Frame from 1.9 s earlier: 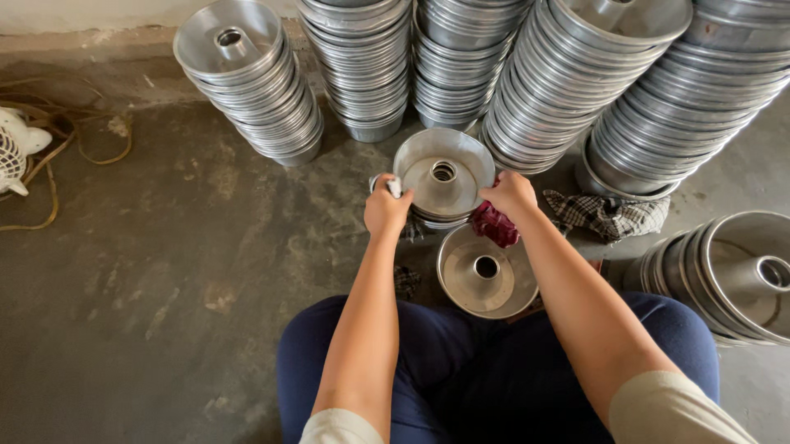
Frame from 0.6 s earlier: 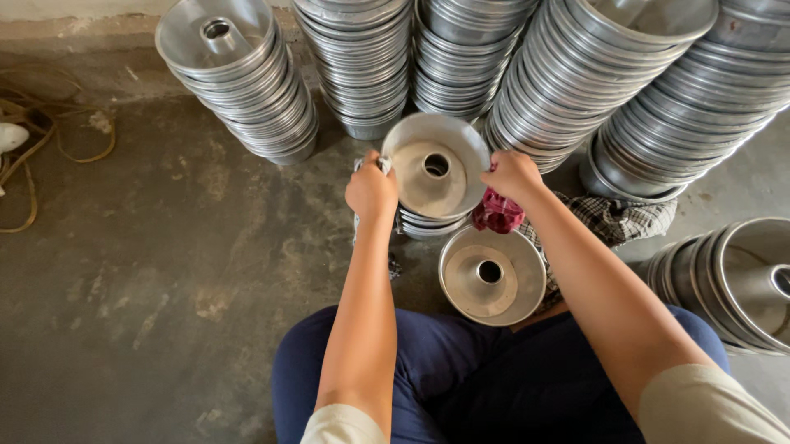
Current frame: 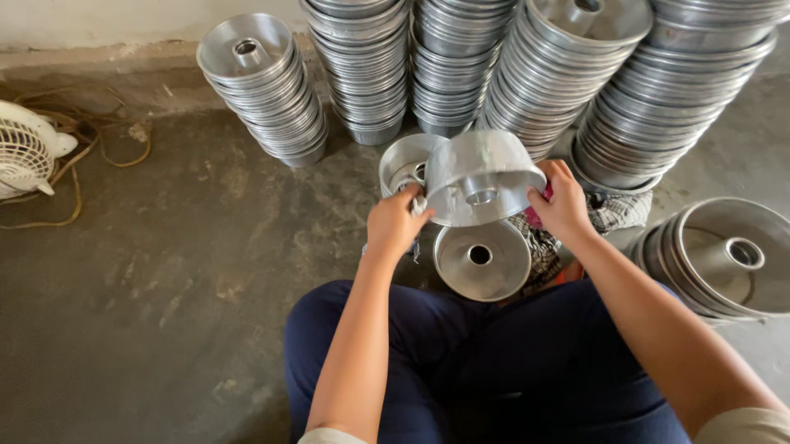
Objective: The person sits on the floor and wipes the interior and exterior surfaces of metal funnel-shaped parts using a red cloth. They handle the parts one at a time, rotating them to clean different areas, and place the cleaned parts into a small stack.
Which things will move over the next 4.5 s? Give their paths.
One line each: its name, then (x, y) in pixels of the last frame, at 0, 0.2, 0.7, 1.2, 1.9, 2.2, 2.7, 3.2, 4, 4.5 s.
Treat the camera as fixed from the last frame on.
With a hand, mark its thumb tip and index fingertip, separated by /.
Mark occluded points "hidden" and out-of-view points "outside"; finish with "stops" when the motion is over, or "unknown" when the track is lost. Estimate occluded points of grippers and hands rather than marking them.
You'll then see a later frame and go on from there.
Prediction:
aluminium tube cake pan: (483, 179) (489, 192) (491, 200) (492, 186) (452, 205) (454, 222) (451, 221) (442, 227) (437, 207) (427, 201)
red cloth: (537, 207) (546, 219) (539, 229) (542, 232) (542, 207) (472, 204) (475, 177) (469, 236) (418, 249) (422, 240)
black-and-white checked cloth: (413, 207) (414, 214) (418, 221) (407, 229) (382, 219) (395, 228) (391, 224) (384, 228) (364, 222) (360, 217)
left hand: (434, 213)/(421, 193) (439, 228)/(427, 212) (436, 227)/(428, 217) (423, 214)/(418, 211) (398, 208)/(399, 192) (429, 226)/(423, 200) (422, 221)/(412, 201) (423, 231)/(416, 200) (380, 213)/(386, 200) (367, 208)/(384, 199)
right hand: (530, 191)/(534, 174) (539, 205)/(548, 202) (536, 212)/(548, 210) (540, 210)/(553, 200) (569, 171)/(571, 159) (448, 250)/(436, 233) (438, 221)/(440, 210) (451, 192)/(445, 198) (405, 281)/(423, 273) (409, 267)/(430, 254)

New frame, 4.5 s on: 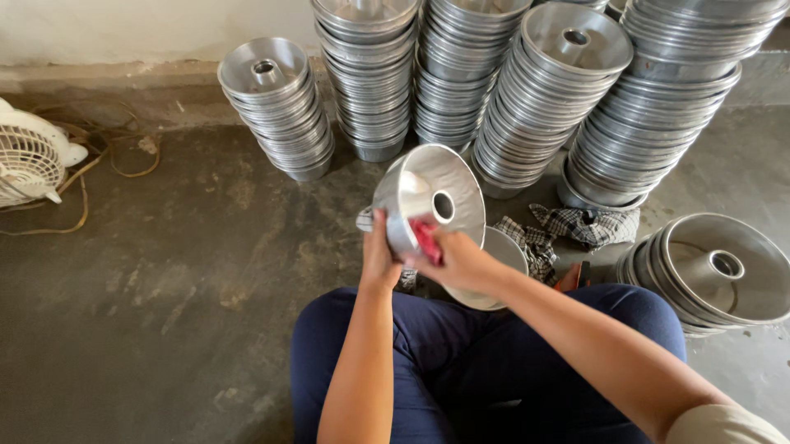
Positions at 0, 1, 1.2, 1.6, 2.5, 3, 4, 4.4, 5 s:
aluminium tube cake pan: (431, 206) (435, 206) (448, 211) (461, 207) (458, 214) (451, 205) (437, 204) (436, 207) (432, 207)
red cloth: (427, 241) (459, 198) (428, 232) (448, 201) (457, 202) (525, 203) (454, 170) (471, 197) (487, 190)
black-and-white checked cloth: (367, 221) (393, 218) (379, 219) (399, 225) (423, 279) (369, 217) (398, 229) (399, 231) (385, 252)
left hand: (374, 212)/(389, 205) (416, 219)/(414, 206) (394, 213)/(395, 193) (421, 219)/(420, 206) (436, 223)/(427, 207) (365, 202)/(390, 199) (421, 219)/(416, 200) (423, 215)/(423, 208) (471, 244)/(460, 225)
right hand: (414, 265)/(433, 255) (443, 214)/(445, 187) (411, 261)/(413, 235) (425, 223)/(451, 189) (434, 217)/(450, 188) (484, 200)/(476, 188) (442, 208)/(433, 187) (473, 203)/(467, 203) (480, 205)/(496, 172)

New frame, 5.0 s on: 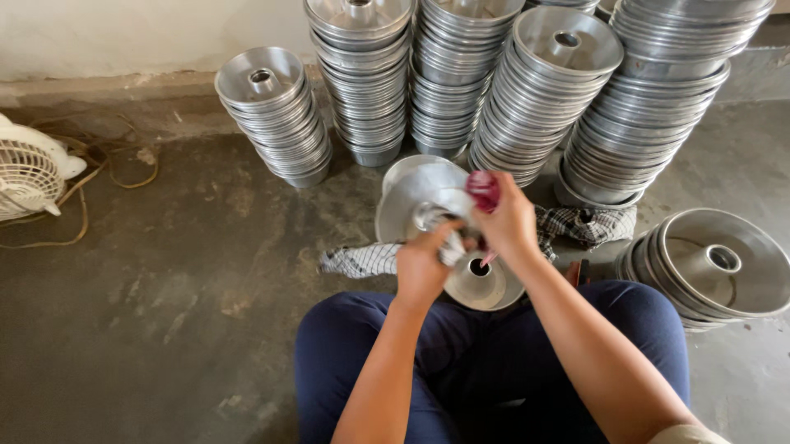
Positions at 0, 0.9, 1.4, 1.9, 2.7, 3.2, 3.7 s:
aluminium tube cake pan: (428, 210) (615, 201) (752, 246) (706, 253) stops
aluminium tube cake pan: (413, 166) (413, 166) (413, 166) (413, 166) (413, 166) (423, 189) (423, 186)
red cloth: (483, 191) (715, 206) outside (757, 226) (476, 200) (467, 202) (471, 213)
black-and-white checked cloth: (383, 255) (524, 183) (623, 233) (629, 210) (362, 256) (359, 248) (360, 248)
left hand: (468, 245)/(457, 227) (549, 178)/(539, 169) (690, 228)/(683, 205) (642, 205)/(639, 187) (384, 216)/(365, 214) (392, 203)/(377, 200) (392, 203)/(380, 196)
right hand: (476, 206)/(491, 173) (692, 209)/(712, 190) outside (735, 229)/(772, 218) (471, 198)/(476, 183) (459, 197)/(469, 186) (463, 193)/(470, 187)

